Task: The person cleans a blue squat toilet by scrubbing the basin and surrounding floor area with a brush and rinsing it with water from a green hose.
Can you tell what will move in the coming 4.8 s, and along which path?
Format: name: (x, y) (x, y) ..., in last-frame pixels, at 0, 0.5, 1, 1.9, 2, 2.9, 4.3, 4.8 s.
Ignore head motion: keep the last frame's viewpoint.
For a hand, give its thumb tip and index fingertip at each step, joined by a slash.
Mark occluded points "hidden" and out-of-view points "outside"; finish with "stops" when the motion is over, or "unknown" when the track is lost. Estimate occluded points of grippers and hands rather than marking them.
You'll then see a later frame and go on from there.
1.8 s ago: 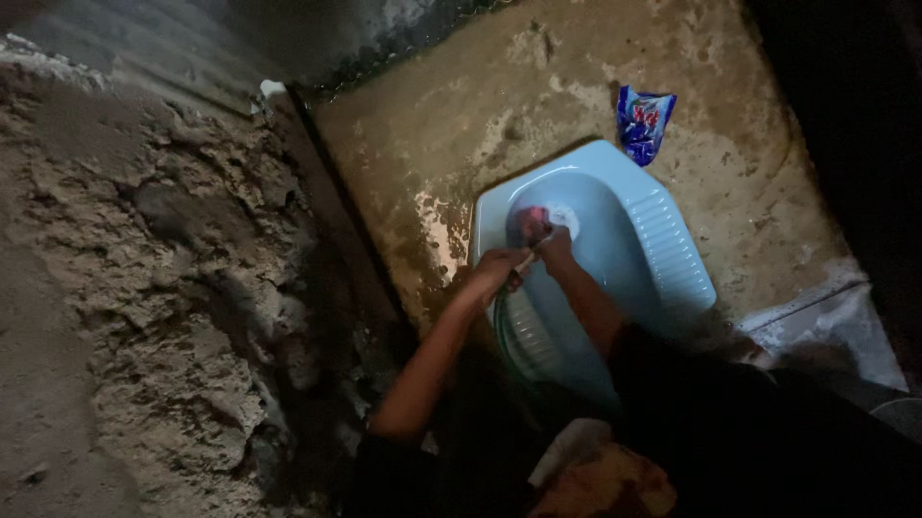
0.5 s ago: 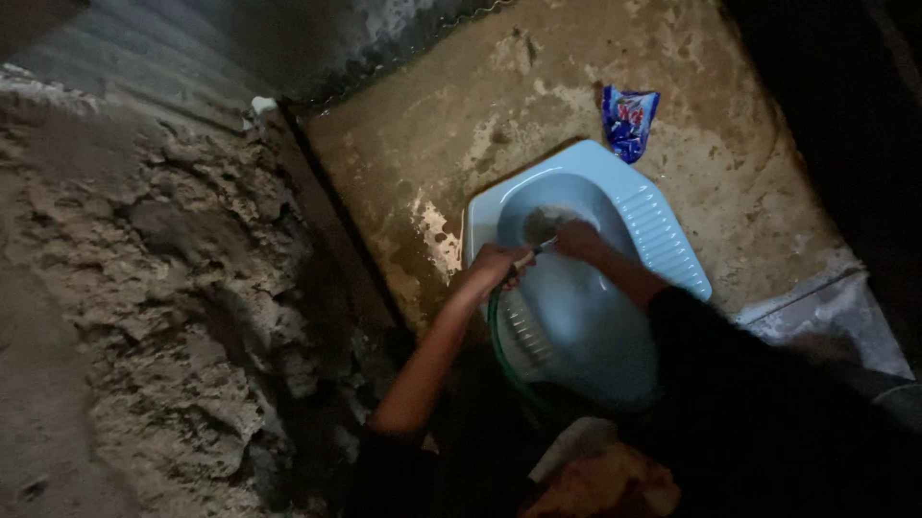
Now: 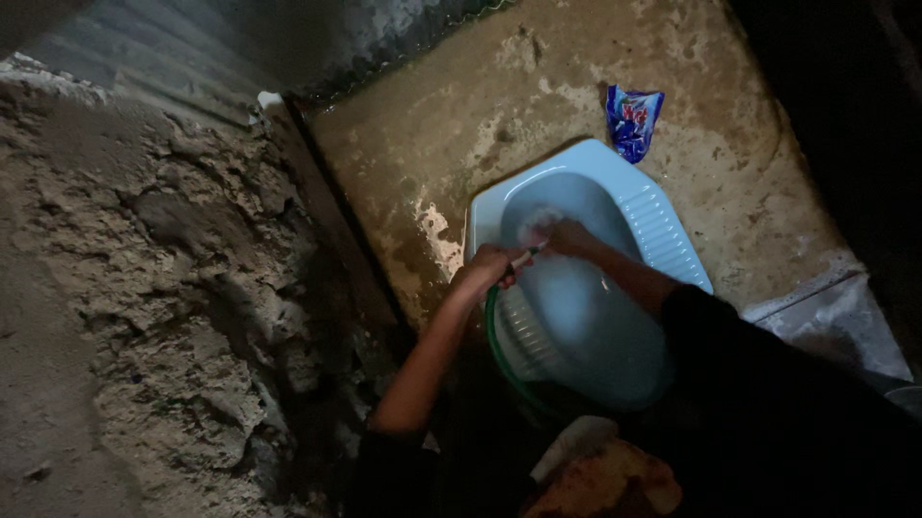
pink scrub brush: (542, 232) (534, 226) (537, 216) (534, 215) (529, 222) (525, 243) (540, 231) (522, 240)
left hand: (523, 249)/(527, 265) (522, 246)/(524, 262) (509, 236)/(516, 254) stops
right hand: (540, 241)/(540, 238) (543, 235)/(538, 230) (527, 222)/(533, 219) (524, 224)/(532, 215) (523, 226)/(533, 220) (520, 259)/(521, 253) (547, 257)/(546, 237) (512, 263)/(516, 245)

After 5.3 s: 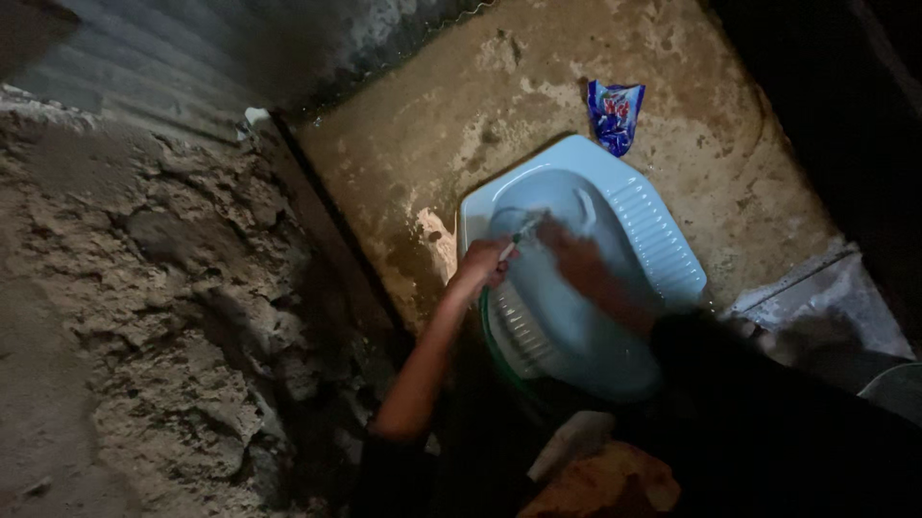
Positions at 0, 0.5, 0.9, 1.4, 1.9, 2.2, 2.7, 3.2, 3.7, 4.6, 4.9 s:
pink scrub brush: (546, 229) (528, 237) (517, 226) (525, 247) (542, 260) (522, 215) (532, 218) (509, 224) (541, 152) (519, 212) (536, 240)
left hand: (508, 236)/(513, 258) (507, 233)/(513, 255) (504, 235)/(510, 259) (510, 232)/(517, 255) (507, 232)/(512, 256) (510, 234)/(515, 260) (497, 237)/(503, 259) (495, 240)/(504, 265) (475, 239)/(488, 255) (514, 236)/(512, 263) (528, 252)/(522, 272)
right hand: (546, 248)/(537, 227) (527, 255)/(528, 226) (507, 245)/(523, 222) (529, 268)/(524, 244) (552, 286)/(536, 257) (503, 243)/(503, 212) (559, 233)/(548, 220) (498, 229)/(511, 208) (530, 182)/(534, 165) (504, 246)/(499, 227) (546, 258)/(532, 239)

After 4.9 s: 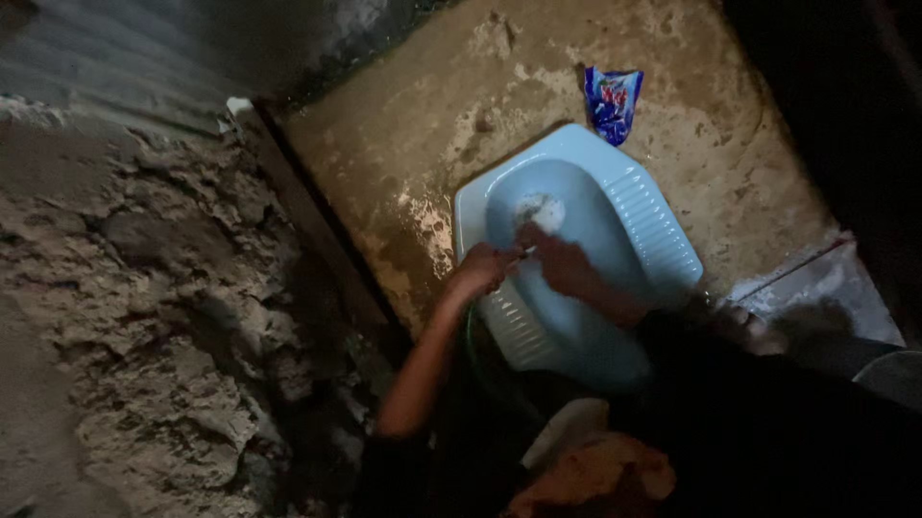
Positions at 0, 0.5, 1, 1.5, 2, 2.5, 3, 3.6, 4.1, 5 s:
pink scrub brush: (530, 236) (523, 222) (564, 207) (559, 228) (572, 228) (484, 190) (455, 164) (450, 164) (450, 156) (463, 161)
green hose: (471, 334) (475, 348) (492, 326) (512, 314) (541, 235) (477, 228) (599, 392) (449, 382) (449, 392) (442, 294)
left hand: (520, 249)/(514, 270) (520, 257)/(513, 282) (548, 241)/(542, 264) (575, 257)/(558, 275) (546, 234)/(537, 248) (477, 245)/(471, 253) (438, 245)/(434, 260) (443, 280)/(430, 288) (435, 304)/(426, 312) (451, 308)/(440, 312)
right hand: (539, 254)/(526, 235) (517, 261)/(527, 229) (584, 229)/(566, 208) (579, 249)/(555, 231) (593, 236)/(564, 224) (502, 199)/(471, 198) (477, 184)/(451, 171) (469, 179)/(448, 166) (469, 176)/(443, 159) (476, 178)/(453, 160)

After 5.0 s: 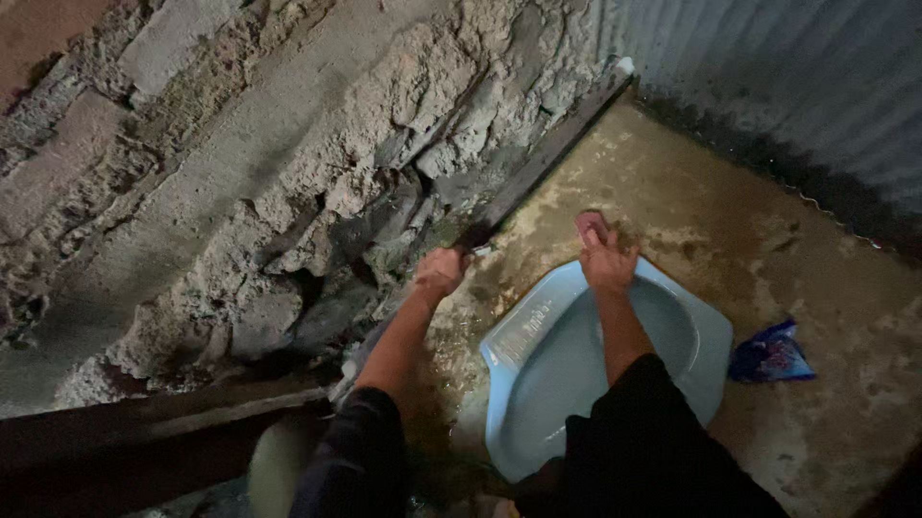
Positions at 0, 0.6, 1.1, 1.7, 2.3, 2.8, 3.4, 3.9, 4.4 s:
pink scrub brush: (592, 229) (590, 221) (558, 211) (541, 225) (530, 234) (510, 251) (494, 289) (519, 311) (507, 386)
green hose: (477, 252) (407, 312) (474, 254) (467, 257) (472, 268) (479, 259) (483, 250) (477, 262) (406, 360)
right hand: (583, 246)/(589, 221) (585, 247)/(590, 220) (552, 246)/(550, 220) (539, 250)/(546, 217) (527, 257)/(536, 228) (506, 274)/(516, 244) (487, 317)/(499, 288) (509, 333)/(526, 310) (500, 413)/(512, 384)

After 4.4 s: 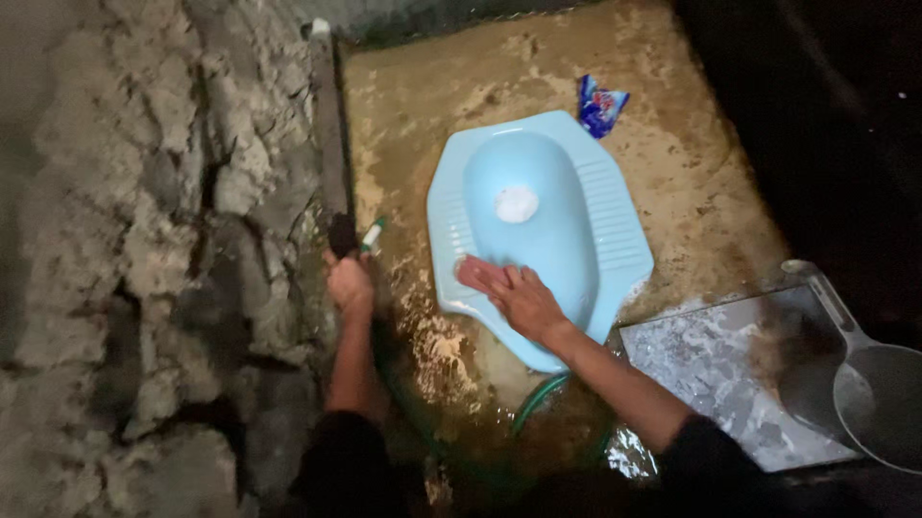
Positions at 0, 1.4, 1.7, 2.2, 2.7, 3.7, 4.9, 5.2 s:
pink scrub brush: (481, 275) (524, 337) (635, 345) (789, 454) stops
green hose: (389, 377) (563, 440) (562, 412) (790, 415) (771, 451) (591, 436) outside outside
left hand: (363, 261)/(356, 262) (514, 352)/(501, 353) (583, 334)/(588, 345) (627, 269)/(626, 265) (654, 311)/(669, 334) (606, 451)/(615, 431) outside outside
right hand: (498, 301)/(482, 270) (529, 344)/(525, 315) (646, 388)/(640, 344) (743, 417)/(695, 447) (754, 372)/(752, 358) (627, 407)/(623, 396) outside outside

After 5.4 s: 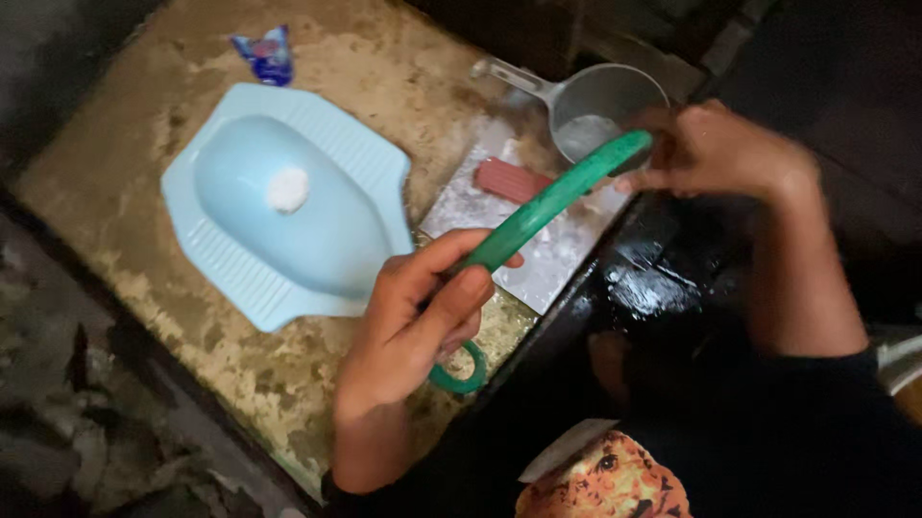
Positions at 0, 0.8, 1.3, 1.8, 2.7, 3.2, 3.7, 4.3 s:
pink scrub brush: (514, 183) (514, 183) (514, 183) (490, 173) (451, 158) (447, 130) (463, 94) (479, 133)
green hose: (533, 216) (298, 163) (290, 181) (259, 164) (246, 200) (230, 185) (250, 185) (275, 174)
left hand: (482, 274)/(511, 260) (267, 271)/(256, 248) (404, 160)/(409, 169) (288, 268)/(272, 261) (420, 159)/(409, 147) (435, 124)/(420, 120) (438, 117)/(422, 109) (455, 114)/(439, 106)
right hand: (625, 194)/(631, 142) (469, 63)/(470, 36) (416, 125)/(446, 127) (412, 116)/(431, 127) (450, 153)/(449, 136) (443, 160)/(444, 150) (470, 105)/(476, 99) (495, 155)/(497, 136)

